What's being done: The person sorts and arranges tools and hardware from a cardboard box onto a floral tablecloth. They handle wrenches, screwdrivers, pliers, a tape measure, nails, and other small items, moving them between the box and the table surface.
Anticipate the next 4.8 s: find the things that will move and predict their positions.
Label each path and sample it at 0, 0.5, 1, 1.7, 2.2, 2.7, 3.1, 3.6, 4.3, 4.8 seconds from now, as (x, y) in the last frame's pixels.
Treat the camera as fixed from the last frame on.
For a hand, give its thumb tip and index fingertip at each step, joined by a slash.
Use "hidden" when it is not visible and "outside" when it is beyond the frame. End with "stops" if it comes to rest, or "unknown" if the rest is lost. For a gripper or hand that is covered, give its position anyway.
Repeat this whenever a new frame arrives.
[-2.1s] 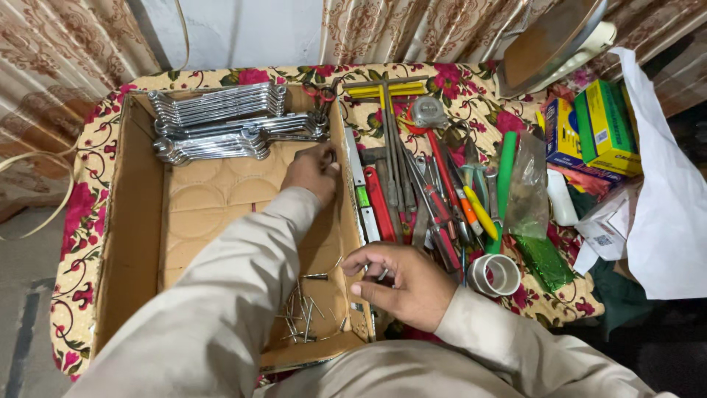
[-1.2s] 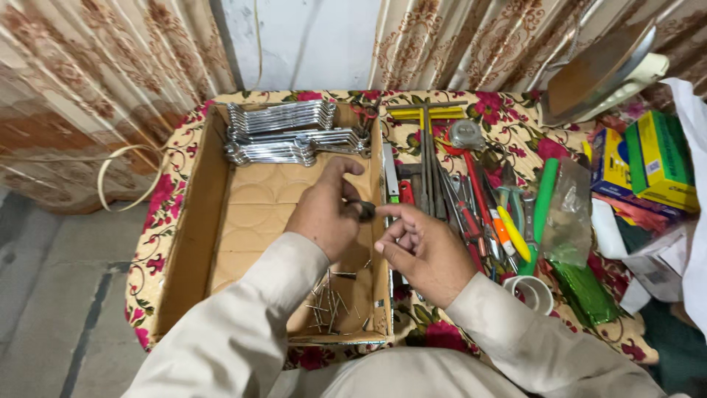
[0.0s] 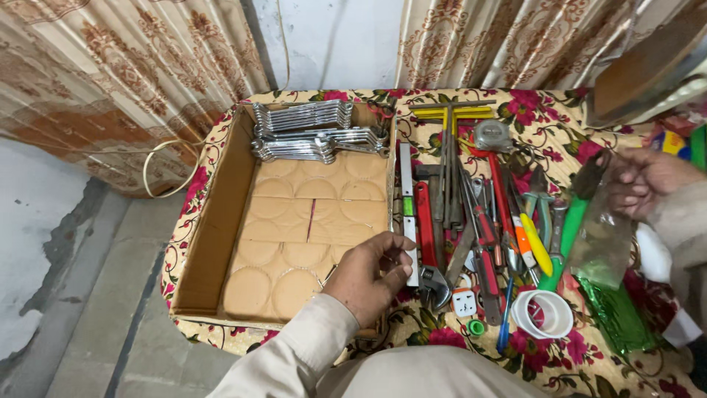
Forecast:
dark flat metal tool: (590, 177) (563, 177) stops
small red-handled scissors: (382, 115) (382, 115) (382, 115) (382, 115) (382, 115) (377, 108) (359, 125) (400, 175) (457, 246) (511, 239)
left hand: (407, 272)/(409, 252) (395, 263)/(399, 248) (390, 267)/(397, 251) (363, 163)/(366, 149) (347, 90)/(368, 97) (344, 77)/(358, 95) (351, 107)/(349, 99) (389, 246)/(400, 236) (422, 307)/(454, 289) (406, 302)/(428, 283)
right hand: (619, 148)/(608, 161) (586, 161)/(585, 168) (575, 172)/(571, 173) (414, 271)/(408, 271) (416, 272)/(413, 274) (416, 276)/(412, 279) (409, 275)/(405, 276) (423, 244)/(406, 240) (460, 251)/(460, 248) (511, 238)/(519, 230)

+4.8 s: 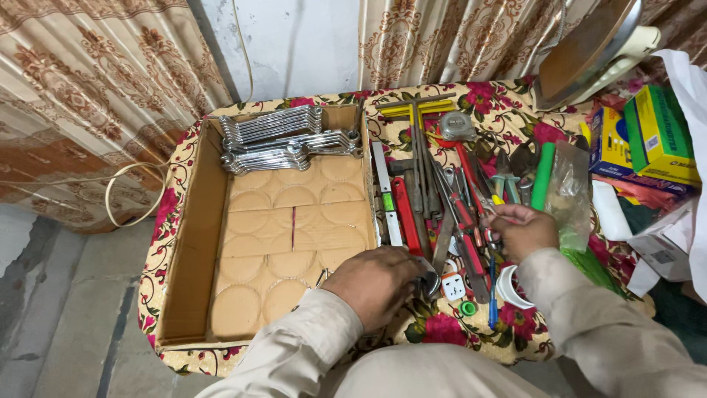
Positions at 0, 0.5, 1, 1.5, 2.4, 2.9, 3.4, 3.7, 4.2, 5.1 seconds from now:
long steel drill bit: hidden hidden hidden hidden (334, 108) (356, 153) (383, 212) (406, 217) (492, 209) (447, 200)
left hand: (404, 292)/(422, 271) (396, 288)/(410, 271) (376, 171)/(374, 150) (376, 132)/(362, 98) (338, 123)/(336, 92) (300, 216)/(304, 162) (361, 304)/(386, 265) (354, 306)/(379, 277) (321, 305)/(333, 279) (321, 315)/(326, 292)
right hand: (487, 220)/(493, 212) (487, 222)/(494, 208) (419, 248)/(411, 223) (381, 275)/(366, 251) (378, 274)/(359, 258) (359, 264)/(352, 244) (399, 223)/(389, 218) (411, 231)/(407, 222) (496, 222)/(496, 212) (457, 216)/(459, 204)

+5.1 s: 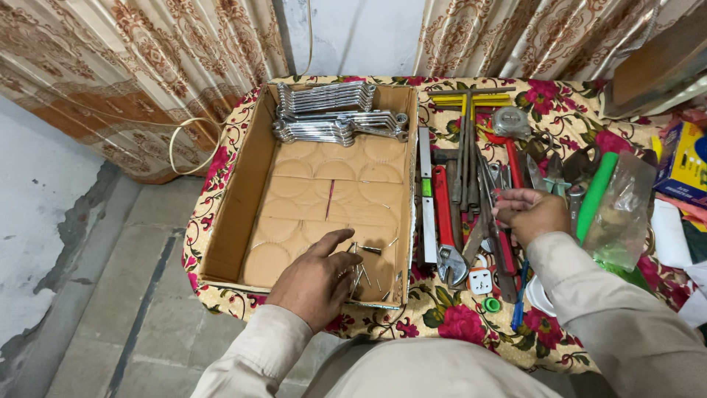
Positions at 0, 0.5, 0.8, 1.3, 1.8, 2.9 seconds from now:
long steel drill bit: (489, 193) (501, 206) (501, 206) hidden hidden hidden
short steel bit: hidden hidden hidden (390, 130) (356, 124) (357, 142)
left hand: (348, 280)/(356, 260) (355, 266)/(351, 244) (347, 261)/(345, 239) (299, 257)/(301, 238) (272, 248)/(278, 235) (268, 265)/(276, 247)
right hand: (497, 211)/(501, 200) (424, 264)/(421, 229) (394, 282)/(387, 251) (391, 129)/(382, 132) (395, 103)/(371, 120) (384, 128)/(374, 140)

